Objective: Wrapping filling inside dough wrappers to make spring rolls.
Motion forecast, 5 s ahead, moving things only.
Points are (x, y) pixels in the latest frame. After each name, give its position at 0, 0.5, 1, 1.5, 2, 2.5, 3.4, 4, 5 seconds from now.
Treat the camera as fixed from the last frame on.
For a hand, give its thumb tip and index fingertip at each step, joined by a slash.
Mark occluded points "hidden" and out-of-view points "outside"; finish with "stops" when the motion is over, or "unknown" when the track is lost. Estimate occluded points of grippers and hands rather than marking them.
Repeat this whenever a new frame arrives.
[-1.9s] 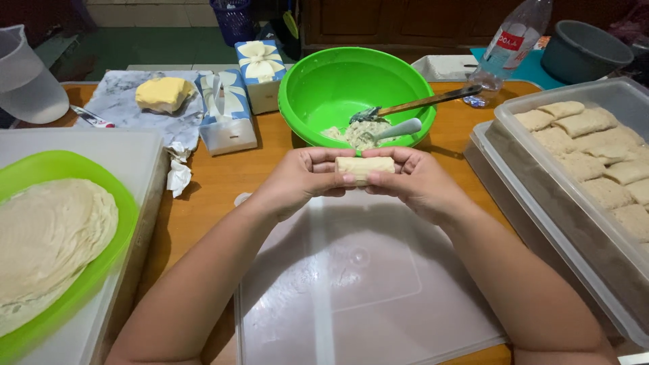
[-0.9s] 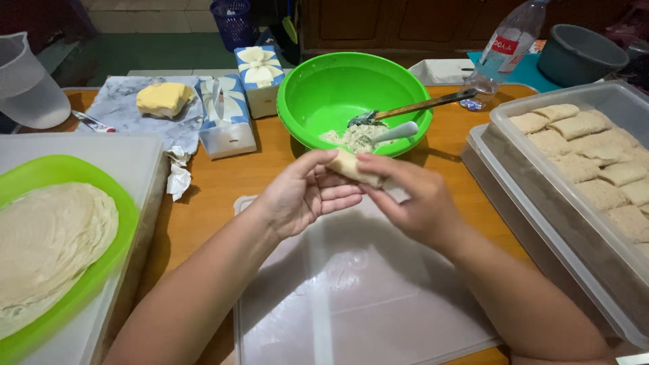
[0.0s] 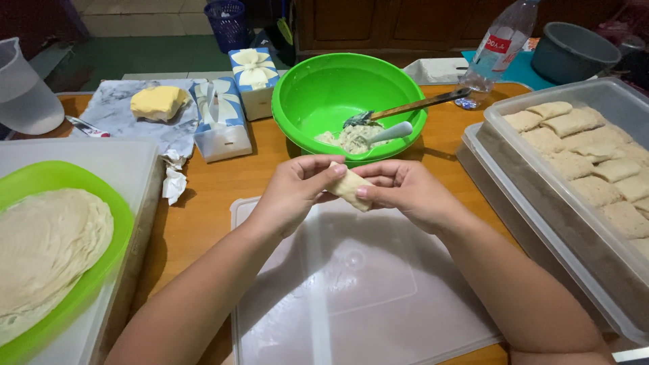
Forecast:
folded spring roll: (350, 187) (362, 191) (579, 166) (610, 114) (576, 126) (577, 126) (570, 131) (569, 145) (569, 145)
left hand: (337, 168)/(345, 162) (346, 177)/(349, 169) (320, 185)/(333, 150) (317, 194)/(325, 167) (314, 195)/(324, 170) (314, 191)/(324, 167) (308, 176)/(320, 158) (301, 196)/(291, 177) (225, 295)/(225, 270)
right hand: (362, 189)/(351, 175) (371, 189)/(358, 177) (598, 176)/(580, 152) (613, 107)/(618, 106) (587, 121)/(587, 120) (589, 123)/(599, 128) (581, 121)/(583, 116) (414, 180)/(418, 177) (298, 285)/(267, 256)

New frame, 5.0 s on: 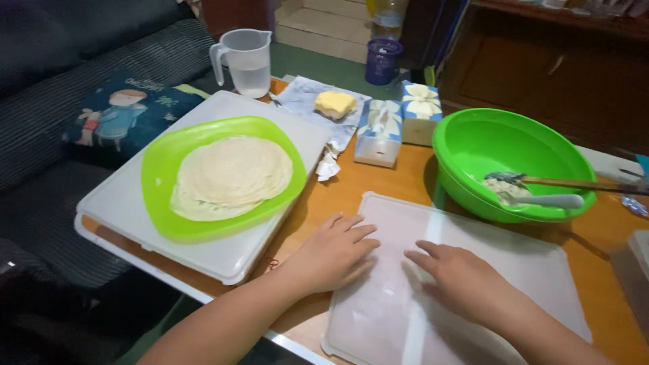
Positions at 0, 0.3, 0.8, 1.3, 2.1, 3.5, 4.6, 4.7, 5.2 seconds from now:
lime green plate with wrapper stack: (224, 176) (224, 176) (216, 181) (264, 201) (440, 314) (449, 310) stops
left hand: (370, 266)/(376, 245) (309, 223)/(304, 194) (155, 202)/(137, 194) (196, 199)/(179, 185) (384, 307)/(379, 276) (435, 260)/(443, 249) (471, 364)/(469, 329) outside/(467, 335) (472, 363)/(462, 338)
right hand: (426, 289)/(406, 252) (345, 232)/(343, 215) (294, 177)/(296, 187) (373, 233)/(363, 205) outside/(534, 356) (478, 276)/(477, 271) (496, 341)/(493, 335) stops

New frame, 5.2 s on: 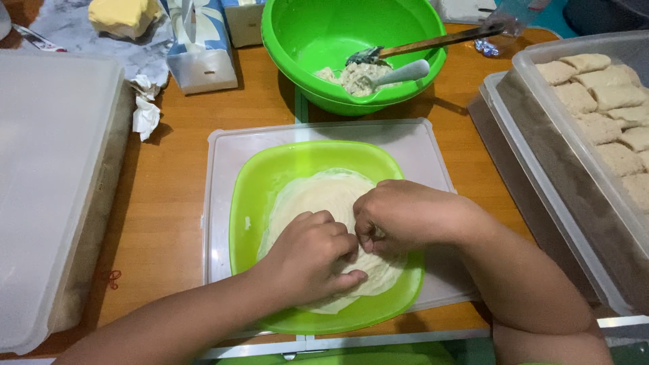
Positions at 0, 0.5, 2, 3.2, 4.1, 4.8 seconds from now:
left hand: (358, 281)/(345, 261) (364, 280)/(351, 261) (358, 243)/(348, 238) (374, 276)/(353, 260) (371, 280)/(352, 266) (376, 270)/(357, 260)
right hand: (378, 250)/(372, 245) (376, 252)/(380, 243) (387, 256)/(374, 248) (374, 254)/(373, 241) (382, 263)/(374, 251) (386, 256)/(377, 241)

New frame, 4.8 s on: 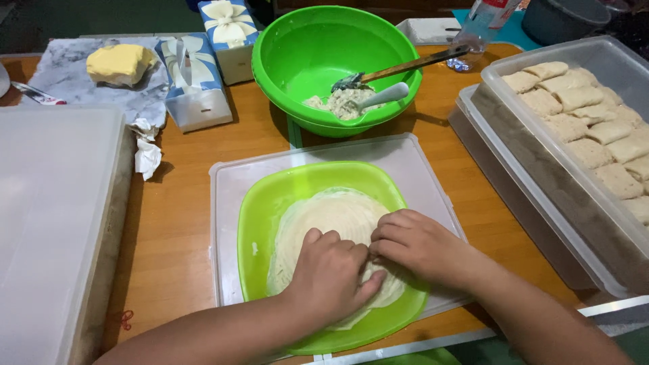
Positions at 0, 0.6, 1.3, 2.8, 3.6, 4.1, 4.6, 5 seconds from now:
thin round dough wrapper: (347, 239) (347, 239) (347, 239) (348, 243) (345, 249) (343, 249) (334, 254) (324, 256)
left hand: (378, 278)/(359, 271) (379, 275)/(361, 260) (371, 268)/(363, 263) (362, 263)/(351, 257) (356, 261)/(341, 265) (360, 276)/(332, 274) (339, 273)/(324, 276) (329, 271)/(317, 268)
right hand: (386, 263)/(375, 250) (376, 266)/(374, 251) (381, 259)/(365, 237) (369, 251)/(360, 238) (370, 259)/(351, 237) (359, 240)/(347, 233) (349, 241)/(338, 236) (339, 240)/(329, 234)

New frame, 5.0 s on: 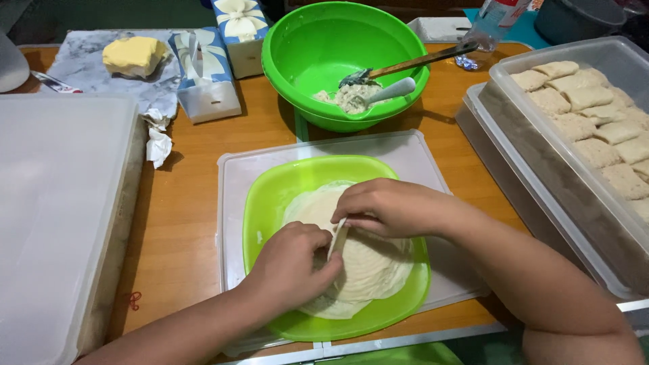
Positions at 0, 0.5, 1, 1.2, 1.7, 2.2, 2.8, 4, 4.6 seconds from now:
thin round dough wrapper: (336, 238) (319, 239) (307, 226) (301, 217) (282, 199) (286, 171) (444, 130) (443, 191) (443, 191)
left hand: (337, 260)/(325, 257) (317, 249)/(302, 249) (296, 227)/(296, 233) (288, 214)/(293, 219) (281, 209)/(281, 192) (289, 191)/(279, 179) (439, 129)/(438, 111) (424, 303)/(422, 291) (265, 247)/(274, 212)
right hand: (347, 230)/(338, 223) (322, 219)/(315, 212) (303, 201)/(296, 194) (296, 190)/(291, 185) (281, 172)/(275, 164) (317, 155)/(307, 142) (478, 128)/(476, 126) (494, 224)/(477, 212) (415, 226)/(410, 210)

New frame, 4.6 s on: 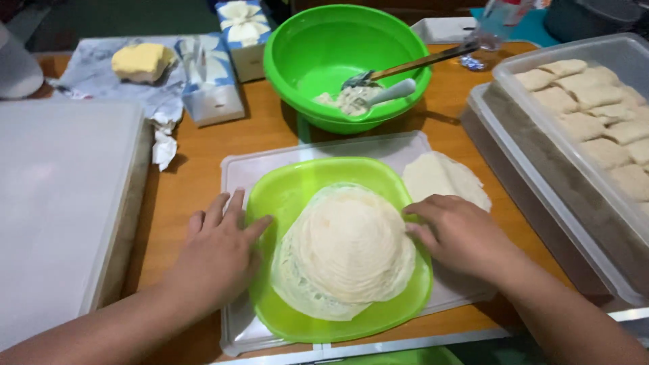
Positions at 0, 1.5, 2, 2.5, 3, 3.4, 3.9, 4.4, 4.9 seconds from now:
lime green plate with wrapper stack: (339, 248) (255, 263) stops
left hand: (259, 251)/(268, 216) (207, 262)/(204, 244) (218, 261)/(218, 247) (215, 257)/(225, 243) (225, 275)/(229, 261) (235, 299)/(243, 273) (243, 296)/(248, 282) (247, 291)/(247, 282) (246, 284)/(247, 275)
right hand: (410, 229)/(405, 212) (275, 232)/(268, 222) (266, 295)/(262, 285) (243, 295)/(249, 285) (262, 304)/(257, 289) (258, 295)/(260, 287) (270, 287)/(264, 275) (309, 281)/(300, 271) (253, 310)/(267, 282)

